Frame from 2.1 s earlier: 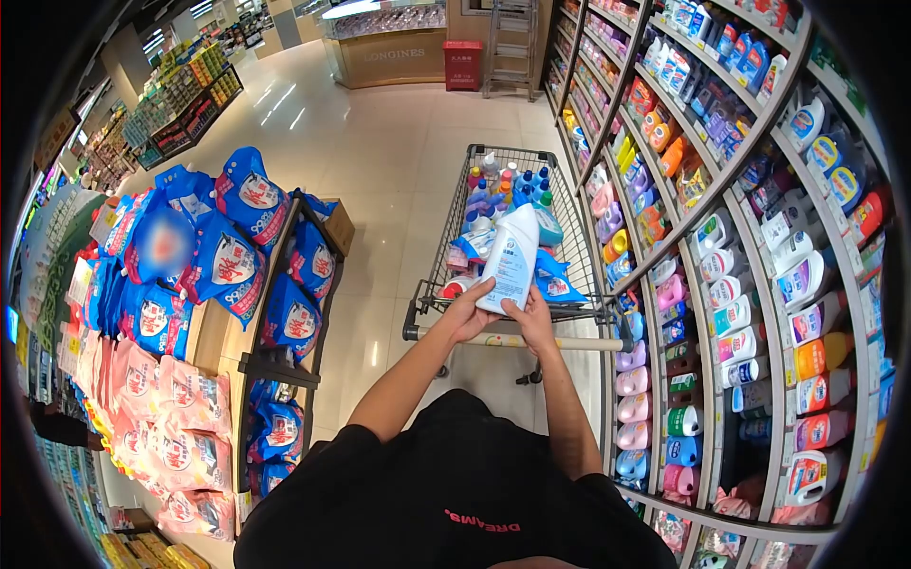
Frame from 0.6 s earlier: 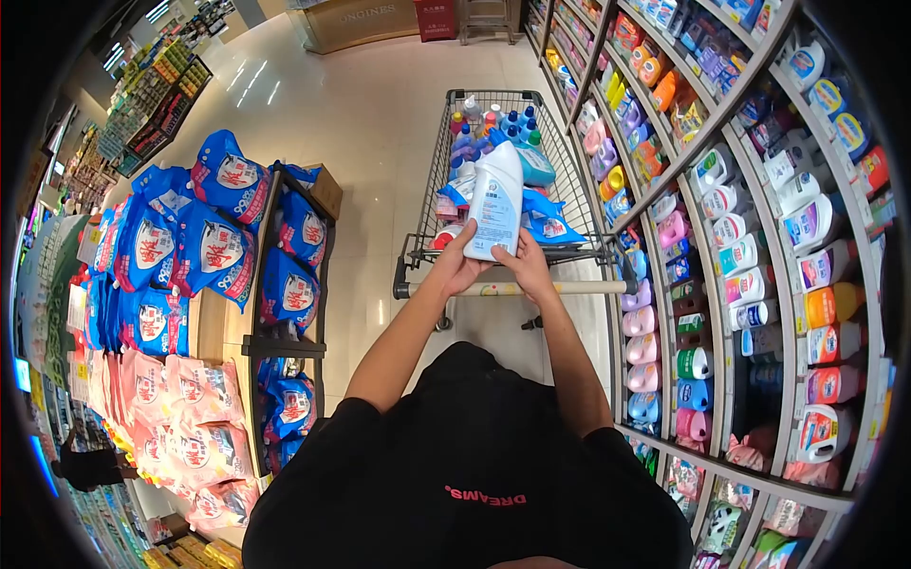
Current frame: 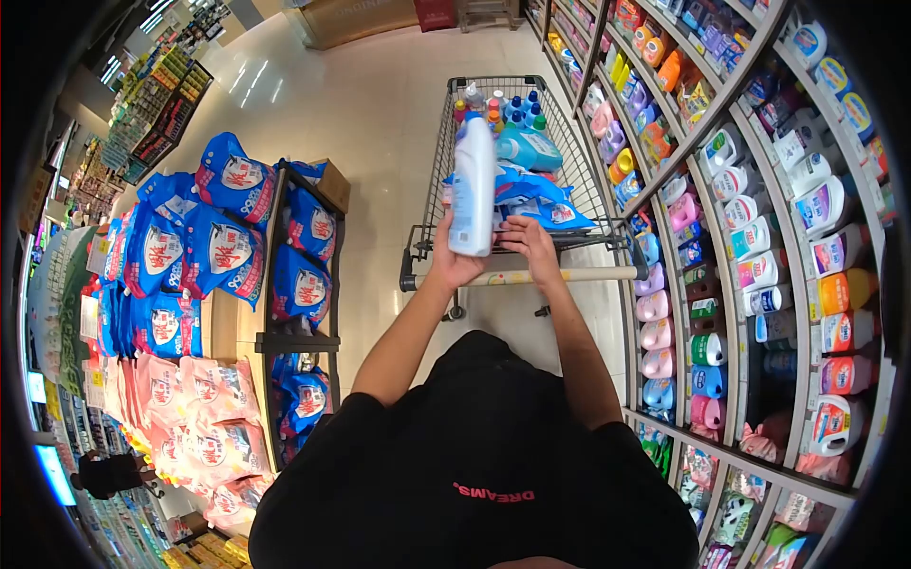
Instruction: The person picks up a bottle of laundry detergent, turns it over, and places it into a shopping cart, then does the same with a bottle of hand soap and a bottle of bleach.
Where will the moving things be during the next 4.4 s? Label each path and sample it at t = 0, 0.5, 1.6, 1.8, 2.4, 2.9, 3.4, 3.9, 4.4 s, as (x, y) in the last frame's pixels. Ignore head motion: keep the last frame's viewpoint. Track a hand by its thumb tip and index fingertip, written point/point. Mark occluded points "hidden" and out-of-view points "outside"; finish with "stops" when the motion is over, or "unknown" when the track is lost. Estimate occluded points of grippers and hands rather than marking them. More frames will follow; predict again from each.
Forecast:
white bottle with blue cap: (473, 186) (417, 195) (541, 218) (538, 218) (517, 216) (462, 198) (439, 169) (420, 177) (423, 188)
left hand: (447, 209)/(481, 207) (427, 226)/(442, 213) (532, 270)/(495, 224) (534, 276)/(488, 226) (503, 275)/(467, 218) (447, 260)/(425, 206) (381, 240)/(381, 219) (370, 244)/(374, 237) (373, 246)/(377, 239)
right hand: (528, 220)/(509, 219) (513, 225)/(502, 226) (557, 212)/(526, 194) (562, 207)/(527, 191) (523, 209)/(525, 196) (472, 198)/(486, 188) (464, 186)/(479, 186) (448, 187)/(465, 196) (443, 199)/(463, 203)

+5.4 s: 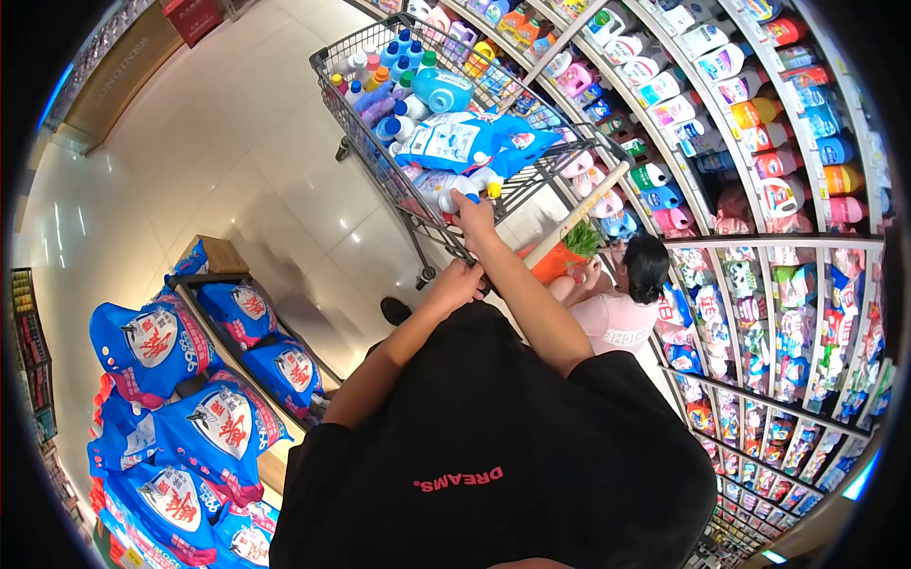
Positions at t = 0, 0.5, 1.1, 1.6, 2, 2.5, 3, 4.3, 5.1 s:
white bottle with blue cap: (448, 191) (301, 71) stops
wire shopping cart: (438, 129) (438, 131) (436, 126) (427, 109) (420, 93) (403, 84) (391, 76) (362, 49) (344, 34)
left hand: (484, 260)/(478, 279) (480, 261)/(476, 280) (461, 255)/(455, 272) (433, 221)/(426, 232) (389, 185)/(382, 197) (333, 172)/(330, 178) (328, 157)/(329, 165) (351, 48)/(342, 39) (335, 22)/(328, 21)
right hand: (454, 190)/(460, 192) (573, 209)/(603, 208) (539, 216)/(559, 213) (515, 190)/(539, 190) (542, 141)/(557, 159) (537, 127)/(561, 145) (523, 108)/(551, 124) (476, 50)/(500, 59) (450, 18)/(468, 26)

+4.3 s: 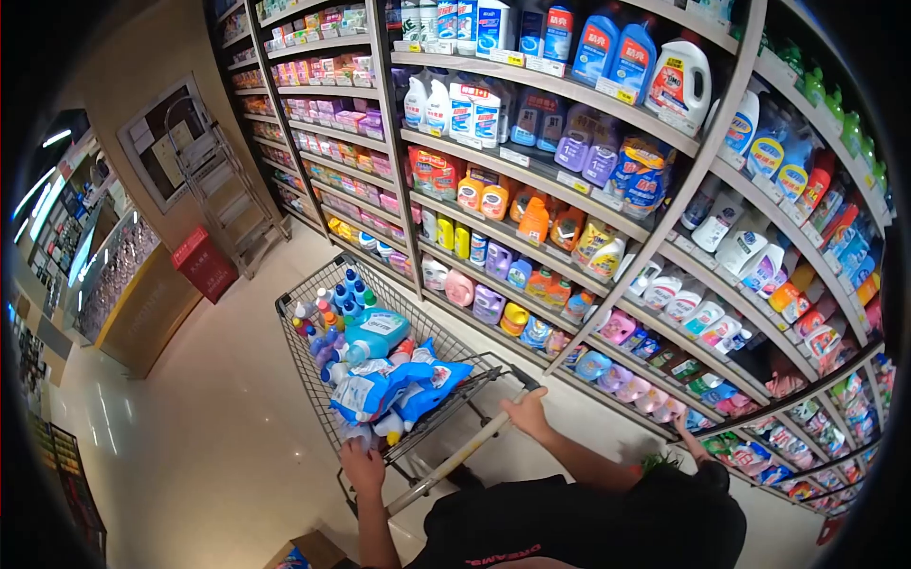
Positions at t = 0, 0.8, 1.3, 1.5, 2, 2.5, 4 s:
wire shopping cart: (382, 370) (347, 338) (349, 313) (354, 299) (364, 279) (367, 256) (327, 223)
left hand: (373, 450)/(359, 438) (342, 403)/(334, 401) (341, 381)/(337, 382) (343, 369)/(338, 370) (361, 336)/(357, 342) (368, 298)/(364, 309) (384, 236)/(382, 240)
right hand: (504, 399)/(532, 395) (462, 355)/(486, 355) (445, 330)/(474, 324) (440, 316)/(469, 310) (439, 285)/(464, 280) (439, 269)/(466, 262) (400, 231)/(422, 224)

